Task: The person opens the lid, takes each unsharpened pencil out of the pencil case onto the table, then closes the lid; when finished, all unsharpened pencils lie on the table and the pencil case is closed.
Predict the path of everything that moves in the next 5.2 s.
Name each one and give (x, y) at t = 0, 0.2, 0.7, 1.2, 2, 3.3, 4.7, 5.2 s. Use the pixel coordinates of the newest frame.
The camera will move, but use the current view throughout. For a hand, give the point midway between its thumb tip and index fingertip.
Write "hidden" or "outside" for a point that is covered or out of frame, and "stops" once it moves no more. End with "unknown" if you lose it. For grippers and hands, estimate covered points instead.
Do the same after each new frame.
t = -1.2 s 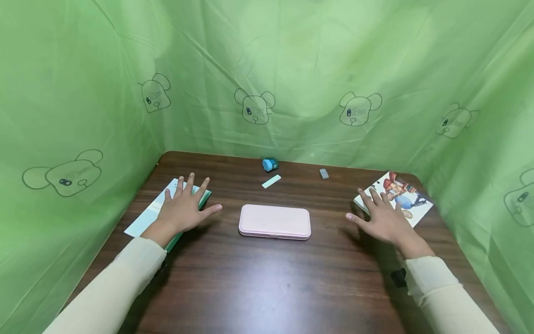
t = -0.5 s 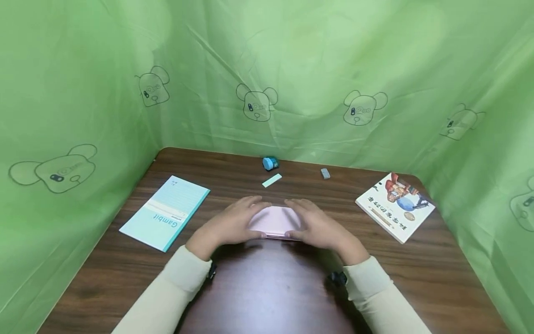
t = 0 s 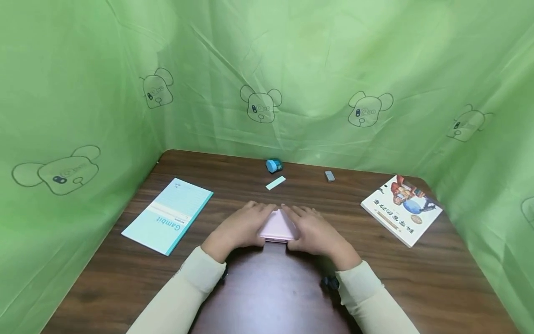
pink pencil case: (278, 225) (276, 224) (278, 224) (278, 224) (284, 227) (279, 214) stops
left hand: (268, 225) (265, 230) (264, 230) (263, 229) (267, 225) (243, 199) (248, 222) (246, 222)
right hand: (285, 226) (285, 229) (287, 229) (287, 230) (293, 219) (308, 219) (299, 221) (298, 224)

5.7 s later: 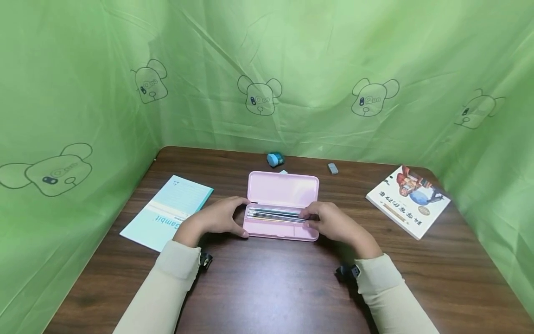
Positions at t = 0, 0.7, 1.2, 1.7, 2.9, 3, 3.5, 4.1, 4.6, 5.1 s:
dark pencil with eraser tip: (282, 214) (330, 189) (339, 202) (339, 202) (326, 201) stops
dark striped pencil: hidden hidden hidden hidden (267, 211) (269, 211) (273, 202) (335, 190) (334, 197) (326, 199)
right hand: (303, 223) (352, 205) (360, 215) (360, 217) (299, 224) (299, 223) (309, 212) (356, 202) (354, 207) (323, 204)

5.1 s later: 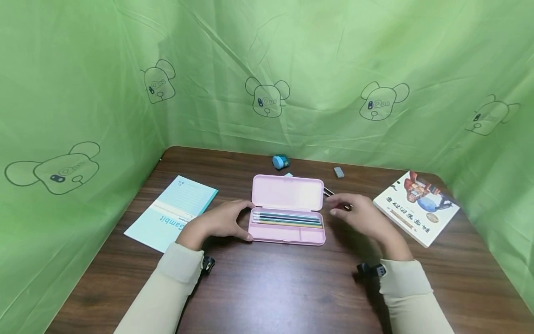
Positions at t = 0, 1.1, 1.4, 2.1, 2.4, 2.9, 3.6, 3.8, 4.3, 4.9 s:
teal pencil: (288, 220) (286, 219) (305, 199) (345, 201) (345, 201) (346, 201) (350, 207) stops
dark blue pencil with white tip: hidden hidden (287, 222) (287, 222) (287, 222) (287, 222) (287, 222) (285, 222) (286, 221) (313, 183)
right hand: (329, 208) (303, 226) (322, 207) (357, 208) (358, 209) (358, 209) (305, 221) (301, 225) (300, 226) (330, 198)

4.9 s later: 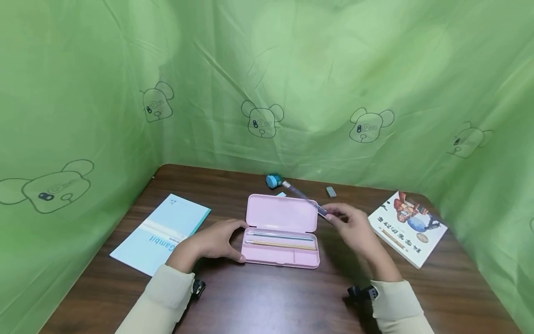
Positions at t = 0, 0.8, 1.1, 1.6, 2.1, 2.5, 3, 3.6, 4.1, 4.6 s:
dark blue pencil with white tip: (307, 200) (333, 221) (328, 217) (343, 228) stops
yellow pencil: (282, 246) (282, 246) (282, 246) (282, 246) (282, 246) (281, 246) (282, 240) (339, 201) (344, 219) (344, 220)
right hand: (324, 216) (341, 227) (334, 223) (298, 242) (294, 248) (294, 248) (296, 241) (350, 212) (358, 227) (357, 230)

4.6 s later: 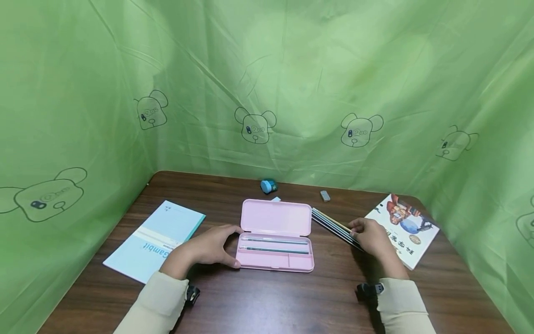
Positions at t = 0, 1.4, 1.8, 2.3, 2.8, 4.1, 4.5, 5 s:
green pencil: (278, 250) (275, 247) (273, 249) (272, 250) (276, 243) (343, 222) stops
right hand: (351, 232) (281, 251) (282, 252) (281, 253) (286, 244) (352, 229) stops

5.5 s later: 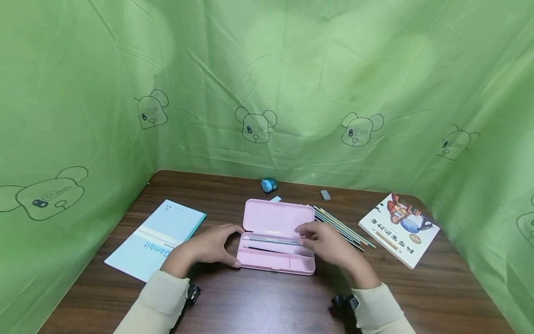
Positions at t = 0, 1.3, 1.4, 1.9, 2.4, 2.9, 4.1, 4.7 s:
purple pencil: (277, 250) (275, 247) (279, 240) (331, 209) (329, 225) (329, 226) hidden (336, 237)
right hand: (298, 239) (287, 253) (291, 245) (338, 218) (337, 234) (338, 236) (303, 243) (290, 254)

